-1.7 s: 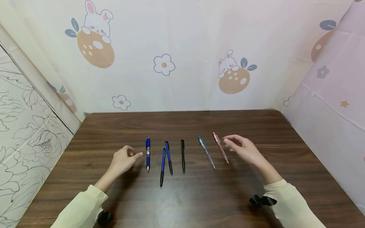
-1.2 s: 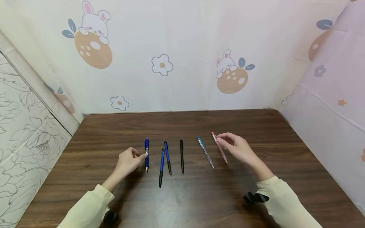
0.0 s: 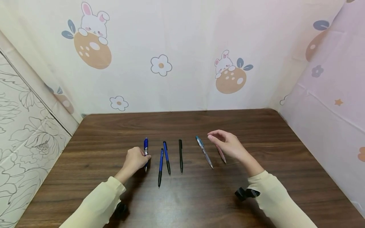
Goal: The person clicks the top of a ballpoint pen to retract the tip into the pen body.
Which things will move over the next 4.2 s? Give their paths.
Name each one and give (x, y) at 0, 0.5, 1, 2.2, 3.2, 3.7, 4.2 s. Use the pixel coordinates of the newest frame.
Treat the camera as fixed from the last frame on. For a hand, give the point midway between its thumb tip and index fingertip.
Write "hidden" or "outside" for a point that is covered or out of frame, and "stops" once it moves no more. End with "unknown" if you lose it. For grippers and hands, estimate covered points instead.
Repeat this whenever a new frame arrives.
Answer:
blue pen with silver band: (146, 154) (146, 152) (152, 149) (171, 151) (179, 151) (182, 151) (183, 152)
left hand: (152, 160) (151, 156) (158, 152) (178, 153) (186, 154) (189, 155) (190, 157)
right hand: (214, 137) (214, 137) (211, 137) (195, 137) (187, 135) (185, 134) (185, 131)

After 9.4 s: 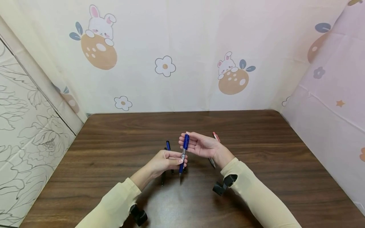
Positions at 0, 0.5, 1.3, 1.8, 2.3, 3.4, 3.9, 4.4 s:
blue pen with silver band: (184, 155) (184, 155) (184, 157) (182, 158) (177, 157) (155, 153) (147, 155) (141, 158)
left hand: (190, 160) (190, 160) (190, 162) (187, 163) (181, 162) (158, 159) (151, 160) (145, 162)
right hand: (190, 135) (190, 133) (191, 133) (193, 134) (195, 137) (212, 140) (218, 141) (224, 142)

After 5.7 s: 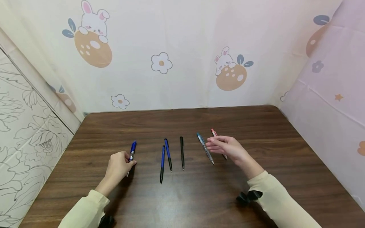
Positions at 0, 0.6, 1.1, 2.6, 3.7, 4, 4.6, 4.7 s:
blue pen with black grip: (163, 164) (163, 164) (163, 164) (164, 164) (173, 161) (175, 162) (181, 160) (181, 159)
left hand: (137, 163) (148, 159) (164, 167) (166, 172) (178, 166) (180, 165) (185, 165) (186, 164)
right hand: (215, 141) (207, 144) (203, 143) (195, 145) (190, 146) (189, 145) (188, 142) (188, 140)

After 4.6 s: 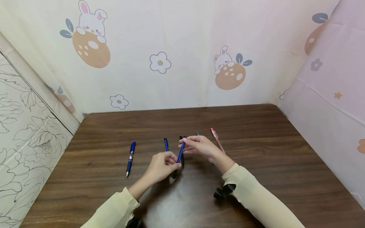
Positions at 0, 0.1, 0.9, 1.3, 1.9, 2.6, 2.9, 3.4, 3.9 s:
blue pen with black grip: (179, 160) (180, 160) (185, 158) (184, 156) (185, 157) (184, 159) (184, 154) stops
left hand: (184, 165) (185, 164) (192, 163) (191, 163) (191, 163) (191, 164) (191, 160) stops
right hand: (187, 141) (187, 140) (188, 137) (188, 134) (190, 135) (190, 137) (190, 133) stops

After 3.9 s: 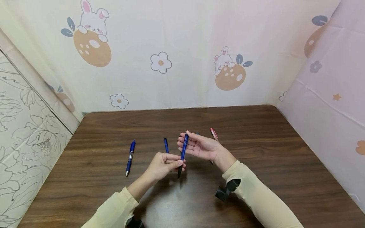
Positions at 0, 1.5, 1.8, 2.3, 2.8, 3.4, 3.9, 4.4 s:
blue pen with black grip: (182, 156) (183, 158) (183, 158) (183, 159) (182, 160) (178, 158) (167, 154) (156, 155)
left hand: (190, 162) (190, 164) (190, 165) (190, 166) (188, 166) (183, 165) (171, 160) (161, 160)
right hand: (189, 134) (189, 135) (190, 134) (190, 134) (189, 134) (189, 136) (192, 137) (197, 138)

